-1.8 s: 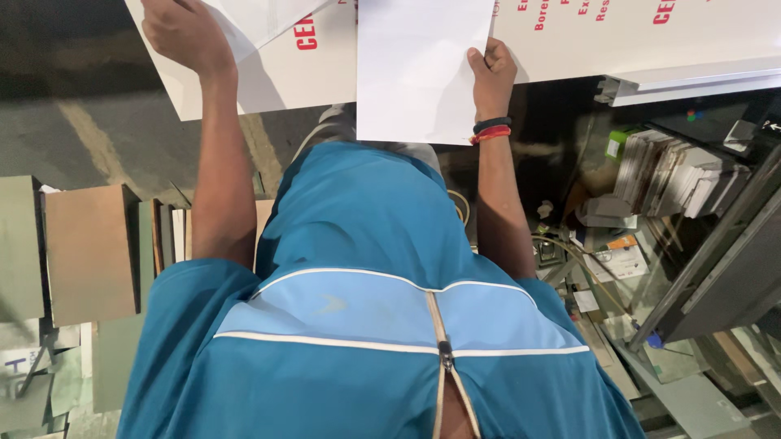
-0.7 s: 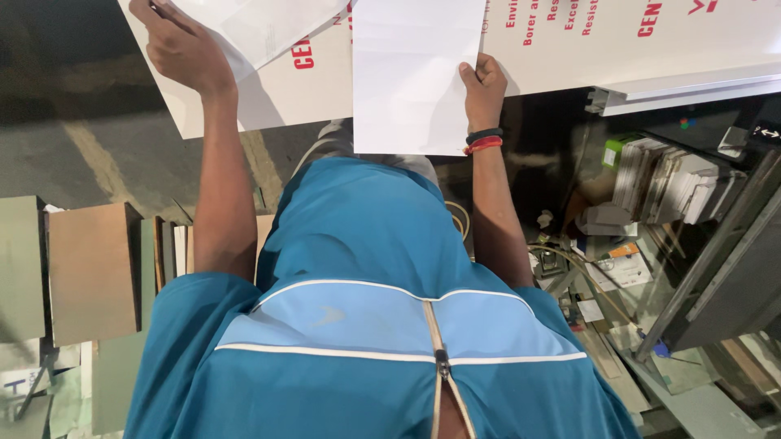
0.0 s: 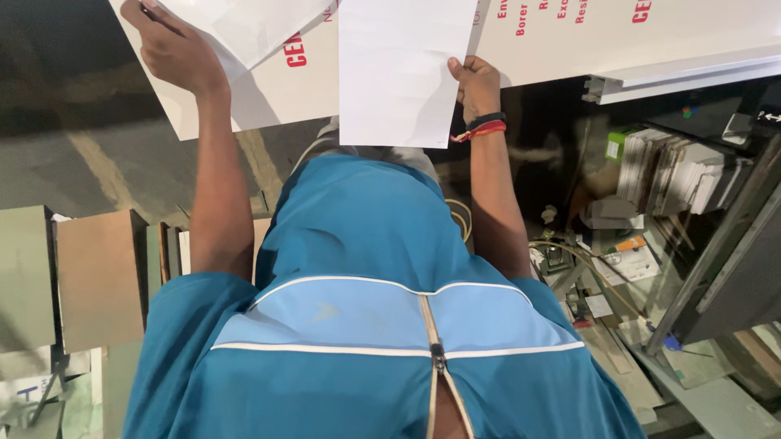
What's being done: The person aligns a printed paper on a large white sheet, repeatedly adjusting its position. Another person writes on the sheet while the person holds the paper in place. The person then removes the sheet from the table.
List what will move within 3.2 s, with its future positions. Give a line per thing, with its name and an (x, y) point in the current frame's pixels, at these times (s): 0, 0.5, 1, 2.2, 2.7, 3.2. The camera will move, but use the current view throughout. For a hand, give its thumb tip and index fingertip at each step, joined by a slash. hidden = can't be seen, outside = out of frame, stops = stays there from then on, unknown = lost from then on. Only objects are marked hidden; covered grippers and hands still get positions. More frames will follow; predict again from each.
white paper with handwritten notes: (250, 24) (250, 23) (258, 25) (400, 57) (405, 56) (400, 64)
pen: (149, 12) (157, 15) (172, 31) hidden hidden hidden
left hand: (148, 6)/(142, 3) (153, 9)/(144, 1) (165, 17)/(169, 11) (394, 136)/(397, 107) (384, 113)/(385, 91) (353, 67)/(348, 43)
right hand: (450, 59)/(449, 67) (452, 56)/(453, 66) (456, 57)/(455, 59) (444, 65)/(449, 42) stops

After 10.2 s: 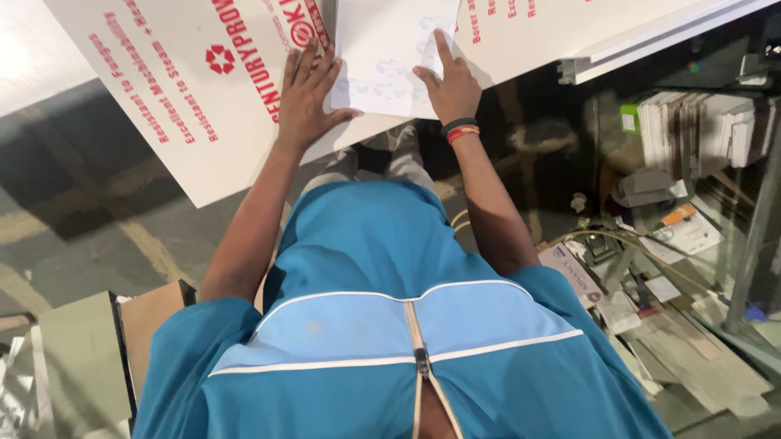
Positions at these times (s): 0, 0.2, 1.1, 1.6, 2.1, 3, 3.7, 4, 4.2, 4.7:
white paper with handwritten notes: (393, 51) (393, 40) (398, 24) (405, 31) (387, 27) (408, 12) (411, 36) (407, 45) (404, 46) (401, 45)
left hand: (358, 119)/(336, 62) (360, 119)/(337, 62) (364, 120)/(343, 66) (366, 125)/(348, 70) (364, 125)/(342, 72) (369, 109)/(351, 56) (373, 108)/(356, 53) (371, 107)/(353, 53) (368, 106)/(350, 51) (366, 104)/(348, 48)
right hand: (412, 72)/(440, 32) (412, 69)/(439, 31) (421, 68)/(438, 36) (432, 69)/(445, 43) (426, 60)/(436, 33) (437, 55)/(452, 27) (442, 58)/(457, 27) (439, 55)/(454, 24) (436, 53)/(451, 23) (433, 51)/(450, 22)

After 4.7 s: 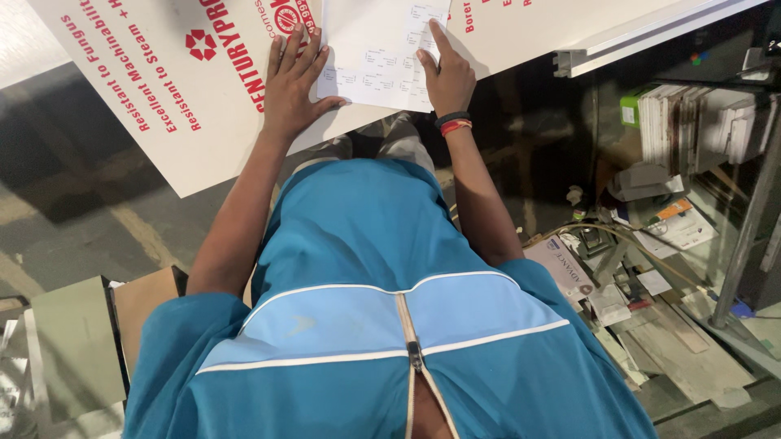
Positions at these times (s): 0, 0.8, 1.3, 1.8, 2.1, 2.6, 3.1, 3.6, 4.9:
white paper with handwritten notes: (382, 46) (382, 17) outside outside outside outside outside (372, 1) outside
left hand: (345, 107)/(325, 48) (350, 104)/(327, 51) (348, 101)/(327, 48) (352, 100)/(333, 42) (353, 100)/(333, 41) (355, 98)/(334, 40) (347, 100)/(327, 40) (342, 101)/(321, 51) (327, 87)/(310, 54)
right hand: (416, 52)/(434, 23) (418, 47)/(436, 18) (421, 49)/(437, 23) (428, 46)/(447, 18) (429, 43)/(447, 14) (429, 41)/(447, 14) (432, 40)/(461, 11) (428, 13)/(437, 20) outside/(424, 15)

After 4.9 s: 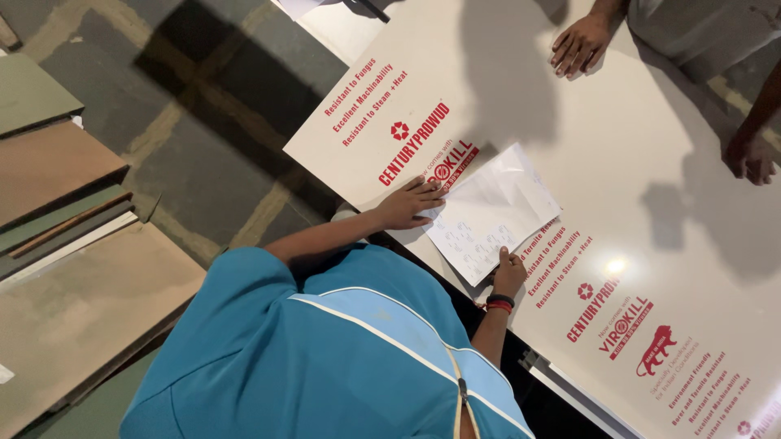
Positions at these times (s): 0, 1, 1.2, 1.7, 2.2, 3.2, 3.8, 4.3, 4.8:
white paper with handwritten notes: (491, 212) (492, 220) (493, 228) (492, 220) (482, 240) (506, 223) stops
right hand: (504, 246)/(497, 257) (501, 250)/(495, 261) (500, 250)/(495, 262) (499, 250)/(498, 259) (508, 259)/(505, 255) (513, 254)/(511, 247) stops

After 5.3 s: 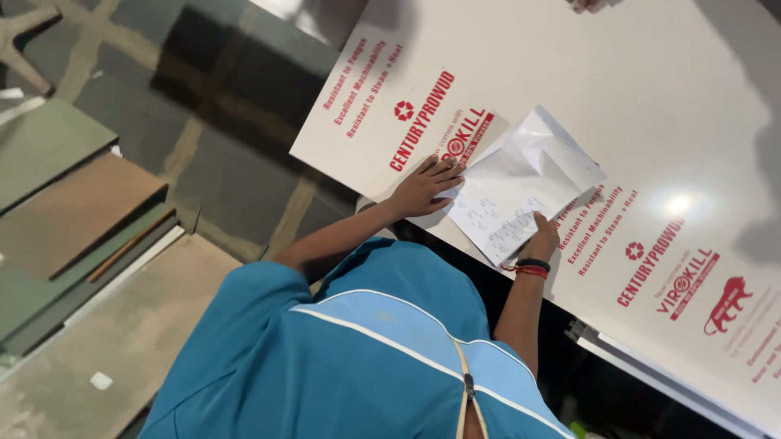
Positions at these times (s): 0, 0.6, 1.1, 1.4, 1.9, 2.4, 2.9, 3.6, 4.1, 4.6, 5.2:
white paper with handwritten notes: (522, 185) (514, 179) (516, 183) (522, 191) (528, 187) (504, 193) (497, 192) (490, 194) (488, 196) (490, 195) (496, 200)
left hand: (449, 202)/(462, 178) (449, 198)/(460, 176) (450, 202)/(462, 178) (455, 201)/(464, 179) (466, 185)/(473, 154) (472, 180)/(477, 175) (466, 189)/(470, 171) (458, 198)/(472, 184) (459, 196)/(472, 179) (451, 196)/(467, 190) (453, 181)/(458, 187)
right hand: (537, 214)/(537, 209) (539, 207)/(538, 205) (538, 211)/(537, 207) (538, 216)/(537, 209) (549, 214)/(557, 203) (543, 208)/(540, 201) (515, 210)/(566, 202) (509, 214)/(521, 203) (511, 212)/(519, 205) (510, 217)/(520, 204) (531, 217)/(533, 216)

